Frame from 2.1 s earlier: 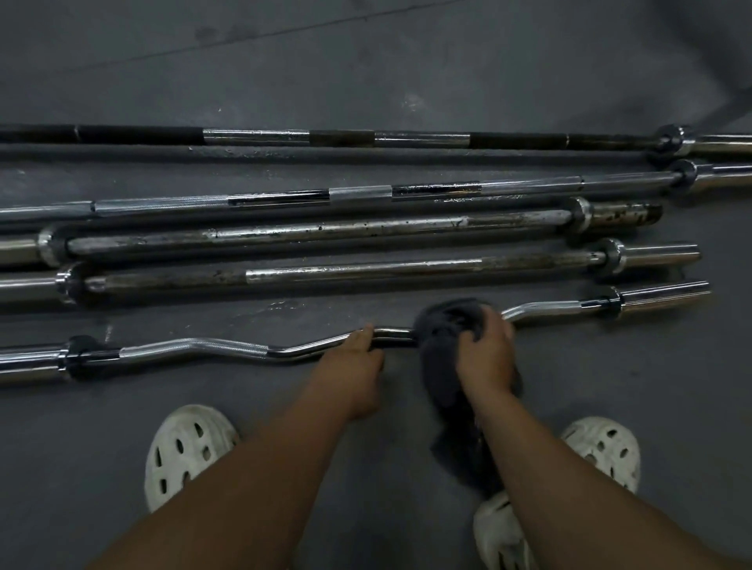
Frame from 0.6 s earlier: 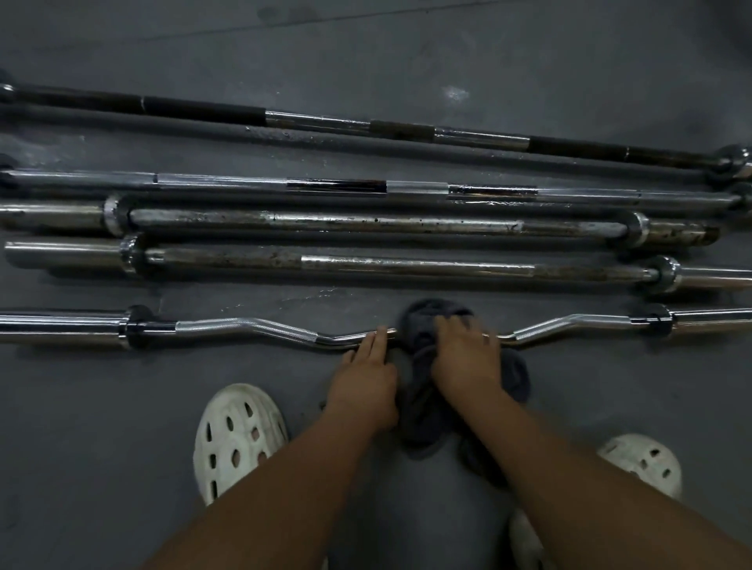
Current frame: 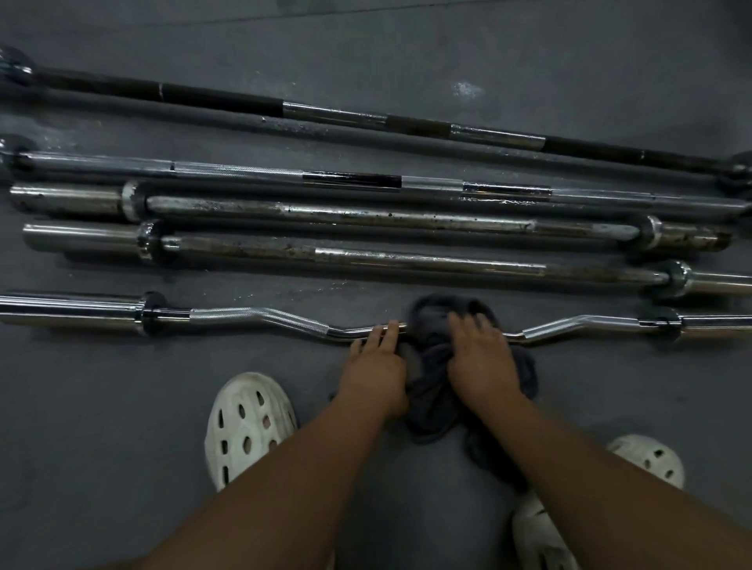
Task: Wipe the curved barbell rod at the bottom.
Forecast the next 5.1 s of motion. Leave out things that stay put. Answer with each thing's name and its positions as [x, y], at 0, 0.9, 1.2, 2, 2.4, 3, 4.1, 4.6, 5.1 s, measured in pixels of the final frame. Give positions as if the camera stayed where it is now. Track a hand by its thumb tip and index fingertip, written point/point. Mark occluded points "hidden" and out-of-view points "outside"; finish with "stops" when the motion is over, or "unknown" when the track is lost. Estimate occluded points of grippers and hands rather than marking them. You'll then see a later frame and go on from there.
dark gray towel: [444, 374] [436, 375] [435, 375] [437, 445] [436, 395] [412, 367] [399, 366] [424, 374] [388, 382]
left hand: [403, 389]/[403, 367] [399, 381]/[402, 366] [399, 384]/[399, 367] [365, 469]/[361, 402] [364, 425]/[359, 370] [338, 390]/[333, 323] [343, 395]/[334, 322] [341, 392]/[335, 322] [333, 391]/[333, 322]
right hand: [459, 355]/[457, 316] [424, 382]/[432, 345] [444, 377]/[460, 343] [432, 416]/[445, 392] [477, 334]/[486, 342] [412, 365]/[409, 330] [424, 334]/[434, 325] [406, 353]/[419, 314] [414, 354]/[415, 313]

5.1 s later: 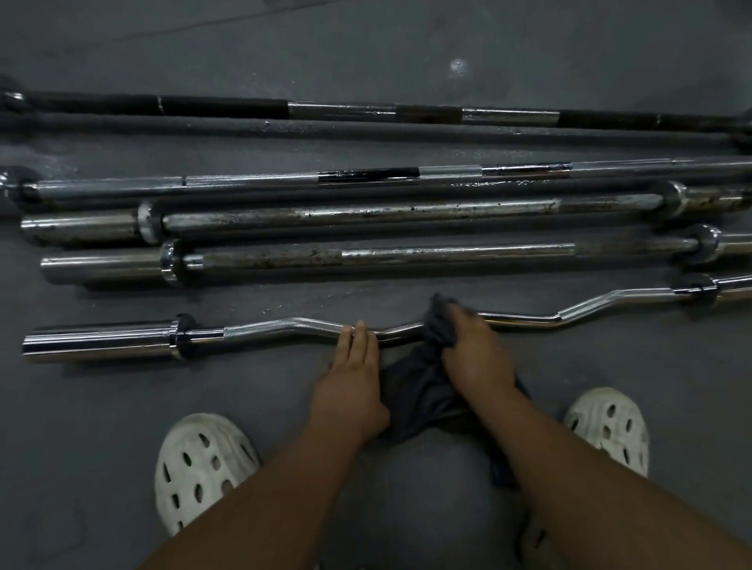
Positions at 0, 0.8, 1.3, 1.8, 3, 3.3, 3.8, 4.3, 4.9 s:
dark gray towel: [429, 378] [422, 379] [441, 374] [435, 377] [437, 360] [445, 356] [420, 387] [433, 385] [422, 385]
right hand: [452, 348]/[448, 305] [400, 375]/[390, 320] [414, 369]/[415, 315] [428, 361]/[454, 345] [431, 350]/[446, 304] [419, 351]/[432, 310] [424, 365]/[402, 323] [410, 381]/[389, 338] [423, 374]/[400, 337]

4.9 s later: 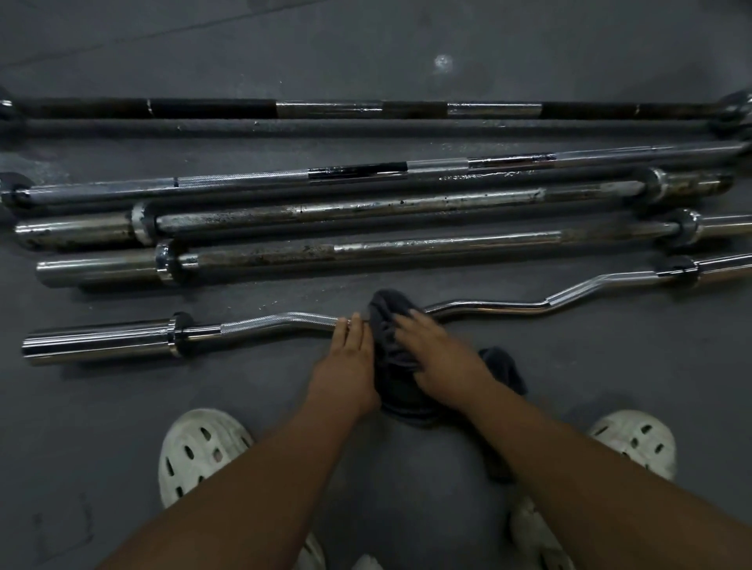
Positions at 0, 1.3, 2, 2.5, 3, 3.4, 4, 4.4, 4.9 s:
dark gray towel: [417, 374] [433, 375] [422, 411] [452, 555] [320, 503] [335, 447] [331, 428] [336, 437] [339, 430]
left hand: [377, 377]/[365, 315] [379, 376]/[365, 315] [353, 400]/[353, 333] [393, 483]/[383, 343] [359, 493]/[355, 456] [310, 388]/[311, 358] [308, 372]/[293, 306] [297, 377]/[293, 307] [294, 374]/[292, 305]
right hand: [417, 363]/[394, 328] [402, 367]/[390, 342] [425, 387]/[409, 378] [421, 441]/[384, 421] [411, 383]/[412, 341] [379, 349]/[371, 337] [340, 349]/[329, 309] [373, 354]/[360, 310] [376, 347]/[374, 311]

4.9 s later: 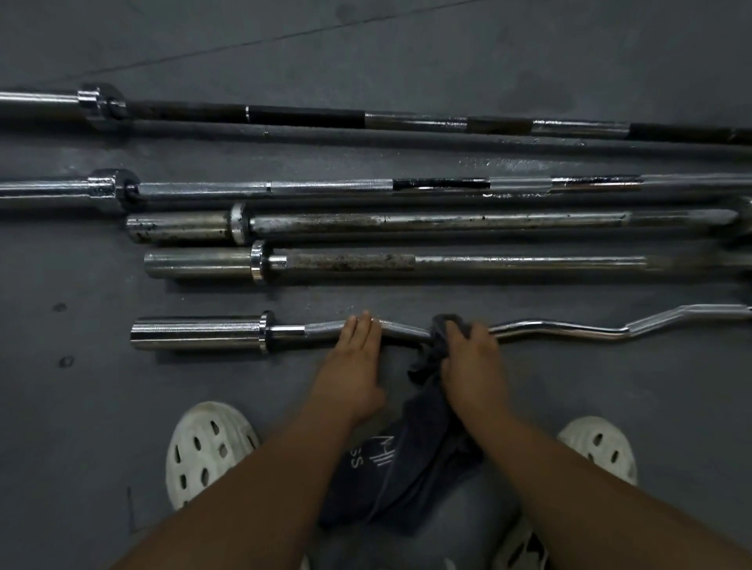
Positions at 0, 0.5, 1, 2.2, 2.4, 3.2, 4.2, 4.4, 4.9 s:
dark gray towel: [411, 441] [387, 448] [384, 444] [386, 430] [373, 422] [362, 417] [334, 428] [331, 429] [314, 432]
left hand: [373, 382]/[374, 313] [345, 371]/[344, 320] [347, 379]/[345, 319] [391, 358]/[382, 308] [344, 343]/[354, 313] [231, 398]/[285, 338] [248, 339]/[252, 331] [247, 340]/[254, 330] [249, 352]/[248, 337]
right hand: [451, 361]/[449, 325] [387, 358]/[393, 319] [385, 350]/[380, 309] [422, 361]/[409, 333] [419, 366]/[420, 334] [364, 334]/[349, 301] [278, 348]/[289, 321] [295, 342]/[287, 336] [285, 362]/[263, 336]

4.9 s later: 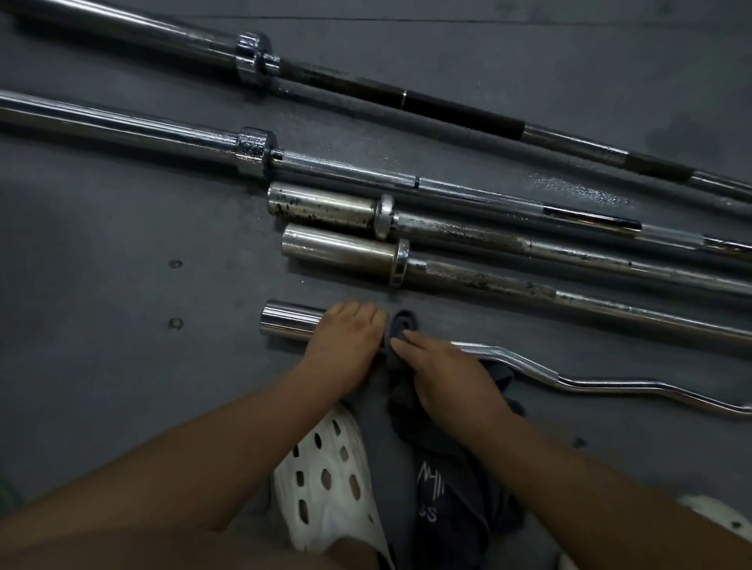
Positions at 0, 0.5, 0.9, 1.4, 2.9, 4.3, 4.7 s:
dark gray towel: [452, 458] [449, 453] [456, 461] [460, 451] [448, 447] [461, 449] [476, 439]
left hand: [368, 352]/[370, 336] [372, 340]/[377, 316] [377, 342]/[379, 317] [377, 347]/[379, 317] [385, 332]/[378, 310] [417, 388]/[430, 342] [419, 388]/[434, 336]
right hand: [422, 375]/[396, 342] [442, 375]/[442, 354] [420, 363]/[415, 345] [448, 377]/[435, 339] [401, 365]/[385, 341] [462, 384]/[458, 337] [523, 399]/[533, 350]

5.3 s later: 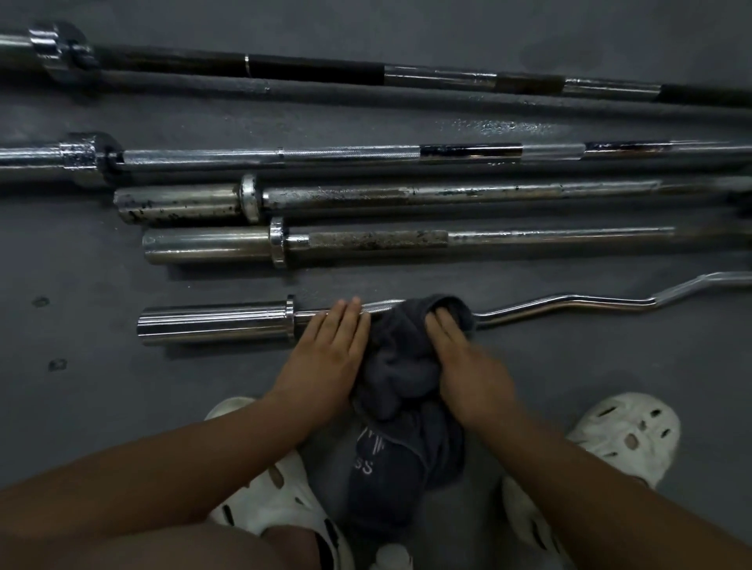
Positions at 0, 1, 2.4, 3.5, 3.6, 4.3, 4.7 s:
dark gray towel: [405, 405] [408, 403] [746, 458] [602, 349] [617, 344] [621, 350] [612, 354]
left hand: [348, 366]/[358, 312] [351, 374]/[380, 309] [578, 442]/[560, 362] [535, 356]/[518, 298] [557, 361]/[543, 302] [571, 361]/[575, 291] [570, 359]/[560, 288]
right hand: [445, 363]/[436, 311] [436, 364]/[430, 306] outside [616, 340]/[602, 299] [606, 354]/[602, 310] [608, 341]/[590, 301] [608, 331]/[592, 285]

